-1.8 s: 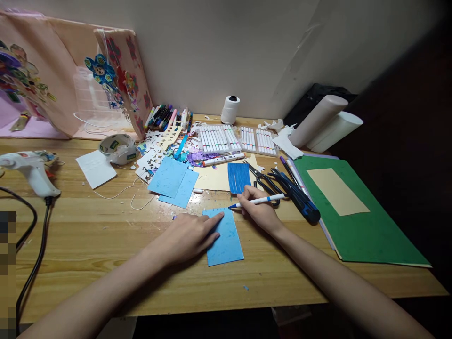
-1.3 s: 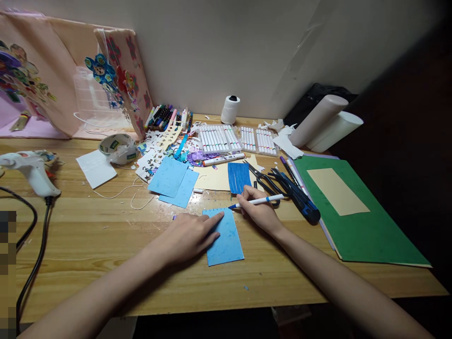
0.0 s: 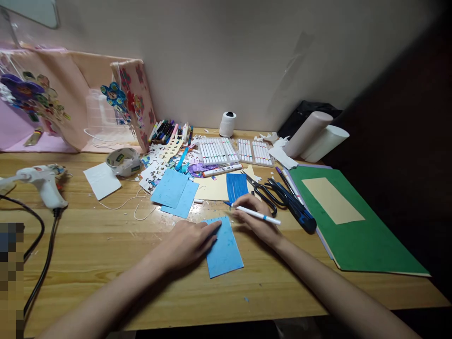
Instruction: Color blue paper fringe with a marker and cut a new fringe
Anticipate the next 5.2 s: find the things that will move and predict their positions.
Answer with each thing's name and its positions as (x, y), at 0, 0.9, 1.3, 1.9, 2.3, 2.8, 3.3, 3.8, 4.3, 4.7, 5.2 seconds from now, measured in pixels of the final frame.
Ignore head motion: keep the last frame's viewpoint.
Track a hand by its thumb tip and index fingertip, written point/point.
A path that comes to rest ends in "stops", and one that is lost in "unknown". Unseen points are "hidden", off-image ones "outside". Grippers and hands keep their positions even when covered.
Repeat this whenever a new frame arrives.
white marker with blue tip: (256, 215) (246, 208) (240, 208) (236, 224) (235, 227) (237, 225) (239, 221) (235, 205) stops
light blue paper rectangle with marker lines: (223, 247) (223, 225) (223, 225) (223, 222) (222, 224) (224, 223) stops
plain light blue paper rectangle: (169, 187) (165, 183) (195, 223) (197, 222) (201, 227) stops
left hand: (215, 236)/(221, 225) (165, 179)/(160, 170) (194, 218)/(199, 208) (200, 215)/(197, 206) (203, 219)/(200, 209) (204, 220)/(203, 207) stops
right hand: (234, 209)/(236, 209) (234, 209)/(240, 210) (232, 207)/(234, 209) (223, 231)/(218, 211) (222, 233)/(218, 214) (224, 228)/(219, 213) (225, 219)/(218, 212) (220, 206)/(220, 205) (221, 207)/(220, 208) stops

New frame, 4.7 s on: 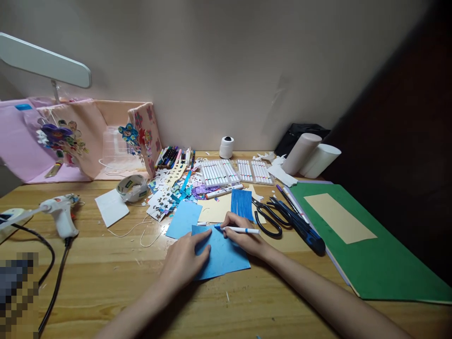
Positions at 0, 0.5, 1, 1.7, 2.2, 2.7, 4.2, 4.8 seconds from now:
white marker with blue tip: (237, 230) (241, 229) (242, 229) (242, 230) (243, 234) (245, 240) (246, 246) (245, 248)
left hand: (210, 245)/(212, 231) (211, 245)/(212, 230) (212, 246)/(212, 231) (211, 246)/(215, 234) (213, 248)/(214, 234) (215, 252)/(213, 234) (216, 255)/(213, 233) (217, 256)/(213, 234)
right hand: (225, 229)/(226, 231) (227, 230)/(227, 232) (228, 232)/(228, 234) (228, 234)/(228, 237) (229, 241)/(231, 245) (231, 250)/(233, 254) (235, 264)/(235, 268) (236, 265)/(234, 269)

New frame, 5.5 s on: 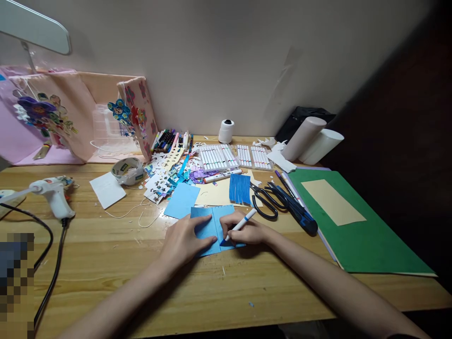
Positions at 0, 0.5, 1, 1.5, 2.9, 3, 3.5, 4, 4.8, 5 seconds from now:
white marker with blue tip: (240, 224) (241, 223) (240, 216) (240, 215) (240, 216) (241, 217) (243, 224) (244, 220) (243, 230) (243, 229)
left hand: (213, 236)/(210, 216) (214, 236)/(209, 216) (215, 236)/(210, 216) (216, 236)/(211, 216) (215, 236)/(210, 216) (215, 236)/(210, 216) (215, 236)/(210, 217) (213, 236)/(209, 216) (209, 225)/(212, 213) (210, 226)/(211, 214)
right hand: (230, 238)/(228, 241) (229, 232)/(228, 235) (226, 223)/(226, 226) (224, 217)/(224, 220) (225, 218)/(225, 220) (225, 220)/(225, 223) (228, 236)/(230, 239) (230, 228)/(229, 230) (241, 255)/(226, 236) (240, 256)/(220, 222)

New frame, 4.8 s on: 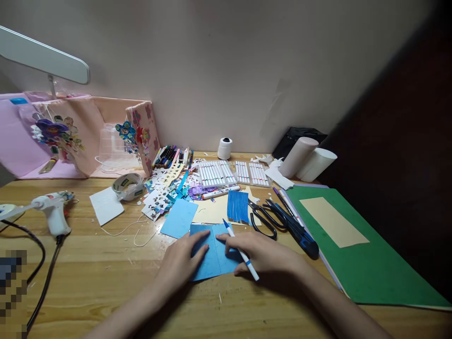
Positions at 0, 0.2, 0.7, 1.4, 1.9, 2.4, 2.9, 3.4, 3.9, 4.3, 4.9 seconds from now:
white marker with blue tip: (242, 251) (242, 251) (242, 250) (243, 249) (240, 230) (238, 233) (237, 234) (239, 234) (241, 234) (242, 234) (243, 237)
right hand: (239, 281)/(224, 258) (238, 282)/(218, 242) (238, 280)/(216, 242) (237, 276)/(218, 240) (229, 222)/(221, 219) (225, 231)/(224, 230) (224, 232)/(223, 232) (225, 233)/(224, 234) (226, 233)/(225, 235) (227, 234)/(227, 237) (227, 238)/(228, 243)

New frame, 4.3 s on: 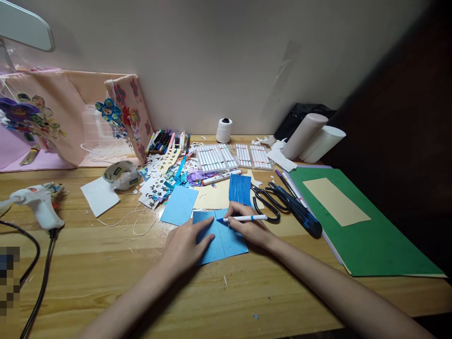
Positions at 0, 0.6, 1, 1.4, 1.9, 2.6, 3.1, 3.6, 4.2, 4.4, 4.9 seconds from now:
white marker with blue tip: (244, 218) (246, 221) (245, 221) (246, 226) (249, 228) (249, 236) (248, 234) (245, 224) (244, 220) stops
left hand: (212, 234)/(213, 218) (212, 233)/(212, 218) (212, 233)/(213, 218) (212, 234)/(212, 218) (216, 240)/(212, 217) stops
right hand: (228, 219)/(229, 222) (229, 223)/(230, 227) (230, 223)/(230, 229) (231, 230)/(233, 235) (233, 235)/(235, 240) (234, 247)/(238, 252) (231, 244)/(234, 256) (230, 227)/(229, 239) (227, 218)/(226, 226) (226, 215)/(225, 217) (225, 216)/(225, 219)

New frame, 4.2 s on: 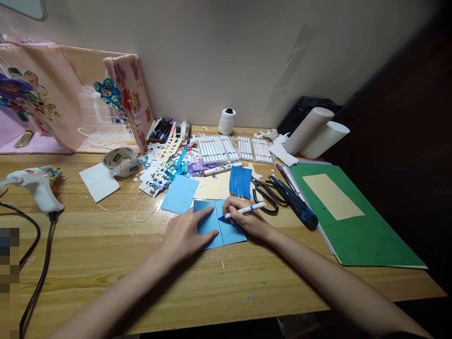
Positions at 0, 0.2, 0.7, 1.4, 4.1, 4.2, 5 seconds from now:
white marker with blue tip: (244, 210) (243, 207) (240, 210) (249, 213) (239, 236) stops
light blue paper rectangle with marker lines: (229, 221) (229, 221) (229, 221) (229, 221) (217, 221) stops
plain light blue paper rectangle: (208, 224) (207, 223) (208, 225) (208, 224) (184, 217) (182, 219) (190, 225)
left hand: (216, 229)/(213, 208) (216, 229)/(213, 208) (216, 229)/(213, 207) (215, 226)/(213, 207) (192, 204)/(193, 201) (193, 209)/(193, 207) (198, 219)/(200, 214)
right hand: (227, 207)/(225, 215) (226, 204)/(225, 206) (225, 205)/(225, 208) (230, 208)/(228, 210) (228, 242)/(228, 238) stops

